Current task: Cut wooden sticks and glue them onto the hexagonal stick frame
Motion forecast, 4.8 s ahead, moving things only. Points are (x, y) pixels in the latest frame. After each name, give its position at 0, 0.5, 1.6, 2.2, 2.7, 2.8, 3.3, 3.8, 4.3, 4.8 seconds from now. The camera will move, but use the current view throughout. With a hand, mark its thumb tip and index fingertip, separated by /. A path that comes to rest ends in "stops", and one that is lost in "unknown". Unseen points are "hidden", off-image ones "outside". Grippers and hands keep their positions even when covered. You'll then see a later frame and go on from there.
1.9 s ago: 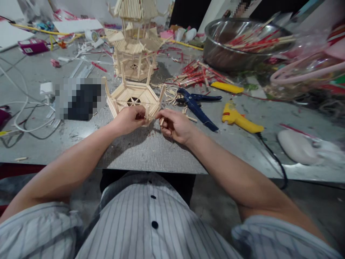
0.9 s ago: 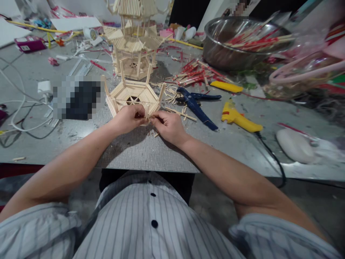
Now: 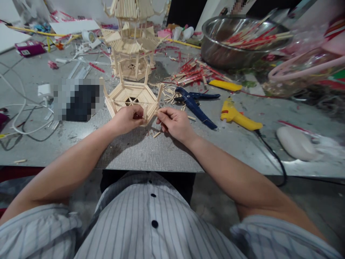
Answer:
yellow hot glue gun: (237, 117) (237, 117) (237, 117) (237, 117) (237, 117) (237, 117) (237, 117) (289, 85) (192, 97) (191, 98)
short wooden stick piece: (157, 112) (158, 110) (172, 101) (173, 104) (165, 109) (168, 107) (165, 106) (165, 108) stops
left hand: (144, 122)/(142, 121) (141, 119)/(138, 118) (170, 105)/(173, 104) (179, 104)/(171, 111) (164, 106)/(161, 112) (165, 105)/(162, 112) (162, 109)/(160, 114) (163, 111)/(161, 115) (162, 110)/(160, 115) (165, 111)/(162, 116)
right hand: (154, 112)/(155, 118) (158, 110)/(158, 114) (172, 97)/(168, 111) (177, 104)/(164, 121) (163, 111)/(171, 111) (162, 113)/(166, 106) (244, 113)/(245, 101) (250, 97)/(256, 98) (167, 110)/(174, 107) (168, 108)/(172, 110)

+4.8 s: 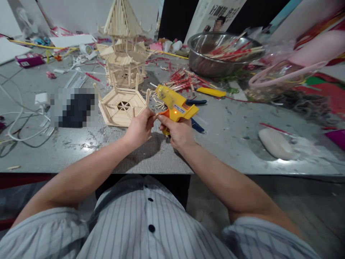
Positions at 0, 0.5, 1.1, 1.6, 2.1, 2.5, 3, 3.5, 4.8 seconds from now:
yellow hot glue gun: (176, 105) (177, 105) (182, 102) (185, 111) (187, 119) (188, 124) (188, 124) (190, 124) hidden
right hand: (157, 114)/(161, 116) (157, 115)/(162, 117) (163, 112)/(168, 111) unknown

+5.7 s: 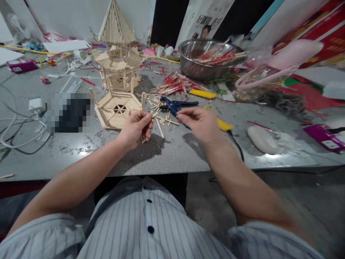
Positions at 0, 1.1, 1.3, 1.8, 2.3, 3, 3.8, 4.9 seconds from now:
left hand: (151, 114)/(148, 120) (157, 117)/(154, 124) (158, 116)/(155, 124) (156, 118)/(156, 127) (157, 119)/(157, 128) (157, 119)/(158, 121) (157, 121)/(157, 124) (155, 120)/(154, 123)
right hand: (178, 116)/(177, 114) (156, 120)/(159, 120) (157, 119)/(158, 119) (155, 120)/(158, 121) (155, 121)/(157, 122) (156, 119)/(158, 121) stops

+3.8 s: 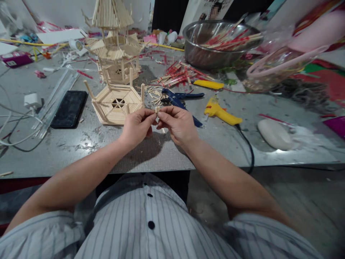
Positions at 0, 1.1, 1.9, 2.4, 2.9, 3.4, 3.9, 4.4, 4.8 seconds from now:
short wooden stick piece: (157, 112) (157, 112) (161, 118) (152, 126) stops
left hand: (157, 115)/(157, 119) (154, 114)/(153, 118) (146, 108)/(145, 112) (143, 111)/(144, 112) (143, 112)/(144, 112) (141, 112)/(144, 111) (140, 109)/(143, 107) (143, 113)/(147, 112) (143, 113)/(147, 112)
right hand: (156, 113)/(159, 114) (156, 113)/(160, 114) (160, 121)/(161, 121) (155, 127)/(155, 129) (158, 124)/(155, 127) (167, 107)/(164, 108) (164, 115)/(161, 116) (155, 113)/(152, 112) (156, 109)/(153, 110)

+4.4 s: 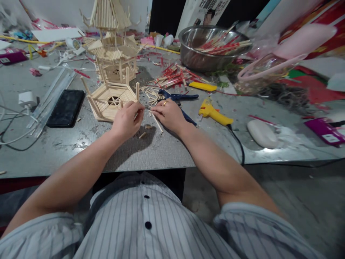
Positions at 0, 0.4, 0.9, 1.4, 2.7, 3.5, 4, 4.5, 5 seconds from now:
left hand: (140, 112)/(144, 112) (140, 112)/(144, 112) (140, 112)/(144, 111) (146, 114)/(146, 112) (148, 115)/(147, 119) (147, 115)/(146, 118) (149, 117)/(149, 120) stops
right hand: (152, 113)/(149, 113) (153, 109)/(150, 110) (153, 110)/(152, 111) (153, 113)/(151, 116) (162, 114)/(160, 115) (155, 113)/(155, 111) (150, 116)/(154, 107) stops

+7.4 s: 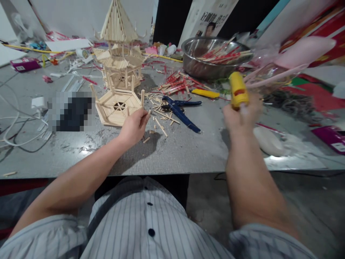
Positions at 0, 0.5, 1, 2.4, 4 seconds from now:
yellow hot glue gun: (238, 91) (196, 101) (187, 111) (183, 113) hidden
right hand: (227, 107)/(233, 93) (184, 111)/(183, 107) (175, 118)/(177, 118) (169, 124)/(177, 118) unknown

